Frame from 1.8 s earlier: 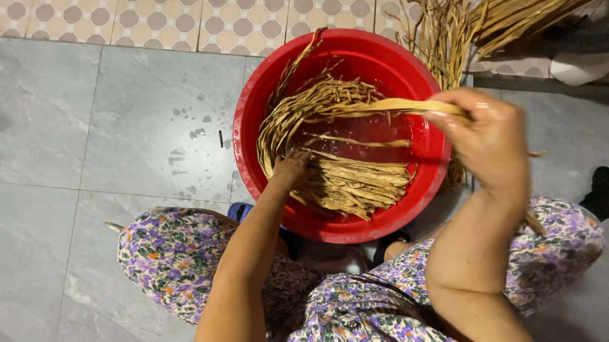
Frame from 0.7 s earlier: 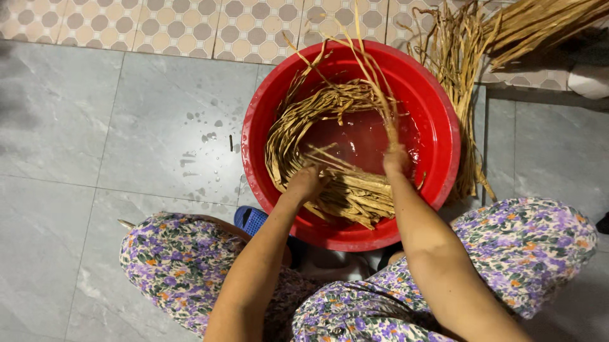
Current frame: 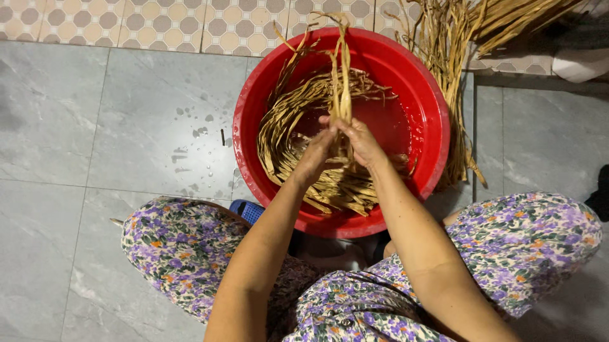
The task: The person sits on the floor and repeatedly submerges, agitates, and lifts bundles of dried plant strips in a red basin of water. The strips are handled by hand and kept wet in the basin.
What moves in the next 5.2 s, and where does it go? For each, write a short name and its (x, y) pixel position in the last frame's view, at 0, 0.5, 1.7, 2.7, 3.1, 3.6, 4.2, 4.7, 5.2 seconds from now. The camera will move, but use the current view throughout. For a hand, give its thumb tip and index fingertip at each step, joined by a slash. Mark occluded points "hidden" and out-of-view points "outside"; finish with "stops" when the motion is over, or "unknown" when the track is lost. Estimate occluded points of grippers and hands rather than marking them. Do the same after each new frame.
small bunch of dried plant strips: (342, 95) (332, 100) (344, 150) (330, 146) (284, 114) (338, 162) (289, 108) (340, 157) (265, 117)
left hand: (332, 130)/(342, 137) (325, 150)/(333, 157) (282, 168)/(285, 175) (238, 155)/(249, 172) (271, 154)/(277, 159) (305, 185)/(299, 203) (274, 150)/(284, 161) (294, 181)/(294, 198) (243, 151)/(255, 158)
right hand: (338, 119)/(325, 122) (324, 129)/(313, 135) (395, 124)/(389, 121) (399, 126)/(390, 124) (336, 121)/(323, 136) (358, 132)/(354, 128) (331, 121)/(307, 135) (366, 125)/(362, 123) (373, 114)/(348, 126)

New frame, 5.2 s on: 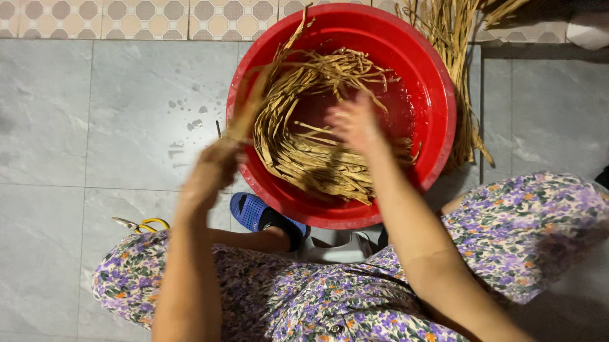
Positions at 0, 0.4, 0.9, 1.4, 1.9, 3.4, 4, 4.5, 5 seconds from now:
small bunch of dried plant strips: (249, 105) (333, 112) (291, 116) (298, 106) (393, 112) (586, 71) (493, 94) (484, 114) hidden
left hand: (229, 142)/(243, 149) (314, 178)/(313, 194) (277, 151)/(286, 155) (303, 150)/(307, 147) (318, 172)/(317, 162) outside (250, 68)/(255, 61) (245, 90)/(248, 80) (250, 102)/(251, 92)
right hand: (366, 94)/(341, 108) (325, 123)/(318, 123) (324, 114)/(310, 122) (307, 122)/(297, 126) (397, 121)/(395, 118) (557, 82)/(560, 70) (476, 107)/(488, 97) (345, 162)/(345, 162) (342, 157)/(343, 160)

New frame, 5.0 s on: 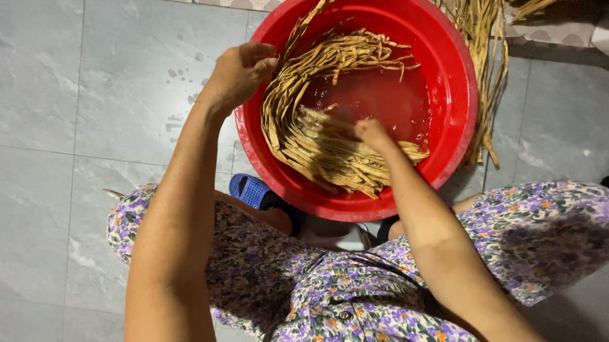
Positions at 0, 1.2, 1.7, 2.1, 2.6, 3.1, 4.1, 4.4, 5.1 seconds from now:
small bunch of dried plant strips: (328, 122) (329, 97) (386, 64) (452, 3) (373, 70) (356, 63) (366, 101) (353, 71) (340, 65)
left hand: (273, 60)/(273, 51) (328, 136)/(328, 125) (339, 140)/(329, 115) (343, 121)/(339, 101) (332, 142)/(325, 135) (345, 129)/(341, 122) (314, 141)/(324, 144) (321, 125)/(324, 131) (264, 114)/(273, 111)
right hand: (350, 129)/(350, 132) (352, 106)/(357, 113) (414, 69)/(414, 68) (473, 35)/(470, 38) (367, 123)/(372, 114) (354, 111)/(351, 108) (444, 49)/(423, 46) (329, 82)/(325, 82) (447, 52)/(420, 50)

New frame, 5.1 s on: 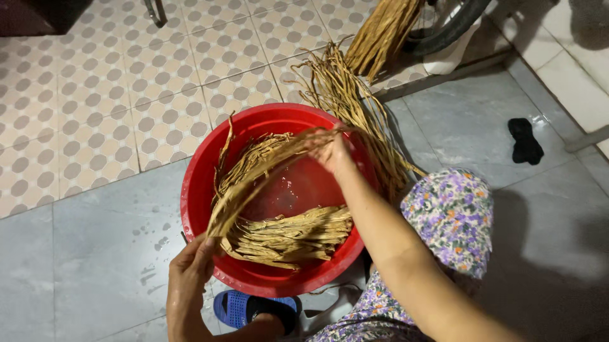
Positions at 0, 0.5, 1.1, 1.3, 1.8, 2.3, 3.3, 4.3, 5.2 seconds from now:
small bunch of dried plant strips: (262, 171) (274, 180) (212, 201) (212, 178) (295, 202) (235, 201) (329, 155) (258, 192) (263, 187)
left hand: (211, 238)/(219, 232) (278, 231)/(280, 233) (139, 269)/(150, 262) (218, 242)/(219, 232) (256, 236)/(261, 240) (240, 234)/(242, 224) (268, 236)/(270, 231) (273, 219)/(278, 215) (267, 211)/(275, 214)
right hand: (340, 124)/(320, 132) (265, 184)/(262, 190) (343, 133)/(325, 141) (270, 164)/(258, 180) (310, 155)/(306, 155) (271, 175)/(263, 192) (325, 177)/(329, 174) (260, 202)/(254, 208) (270, 198)/(268, 201)

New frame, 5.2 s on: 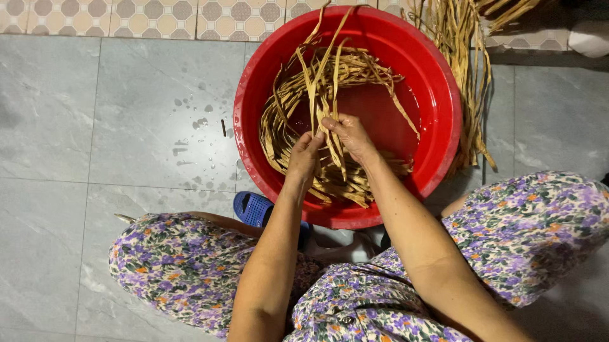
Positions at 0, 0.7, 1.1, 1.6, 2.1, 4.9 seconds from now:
small bunch of dried plant strips: (324, 105) (319, 104) (362, 146) (323, 111) (361, 145) hidden
left hand: (319, 132)/(325, 137) (324, 152)/(330, 154) (336, 177)/(339, 186) (312, 153)/(316, 156) (327, 173)/(331, 185) (295, 138)/(296, 130)
right hand: (325, 120)/(321, 121) (315, 129)/(307, 128) (378, 106)/(371, 105) (316, 125)/(308, 137) (401, 93)/(385, 98) (349, 124)/(352, 117)

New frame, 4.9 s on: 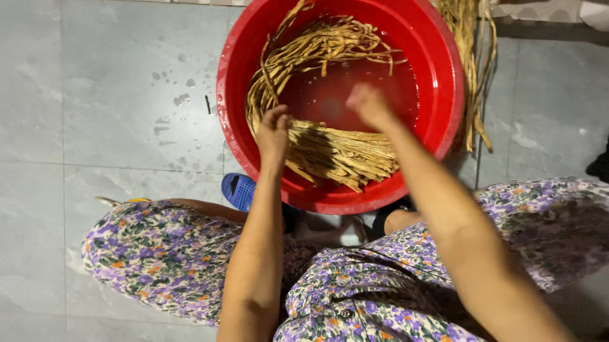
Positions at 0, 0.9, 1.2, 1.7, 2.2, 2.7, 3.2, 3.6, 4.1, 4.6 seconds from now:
small bunch of dried plant strips: hidden (327, 109) (347, 44) (558, 45) (353, 79) (342, 78) (332, 71) (374, 116) (326, 82) (351, 109)
left hand: (285, 114)/(286, 106) (330, 152)/(325, 138) (330, 145)/(324, 135) (329, 141)/(315, 133) (330, 121)/(325, 108) (329, 111)/(337, 111) (329, 120)/(334, 116) (338, 138)/(338, 145) (320, 129)/(320, 132) (304, 123)/(315, 128)
right hand: (343, 99)/(347, 92) (359, 127)/(362, 131) (373, 53)/(363, 62) outside/(595, 0) (349, 90)/(337, 91) (344, 88)/(339, 92) (325, 100)/(319, 93) (395, 81)/(389, 83) (316, 95)/(311, 93) (414, 72)/(399, 76)

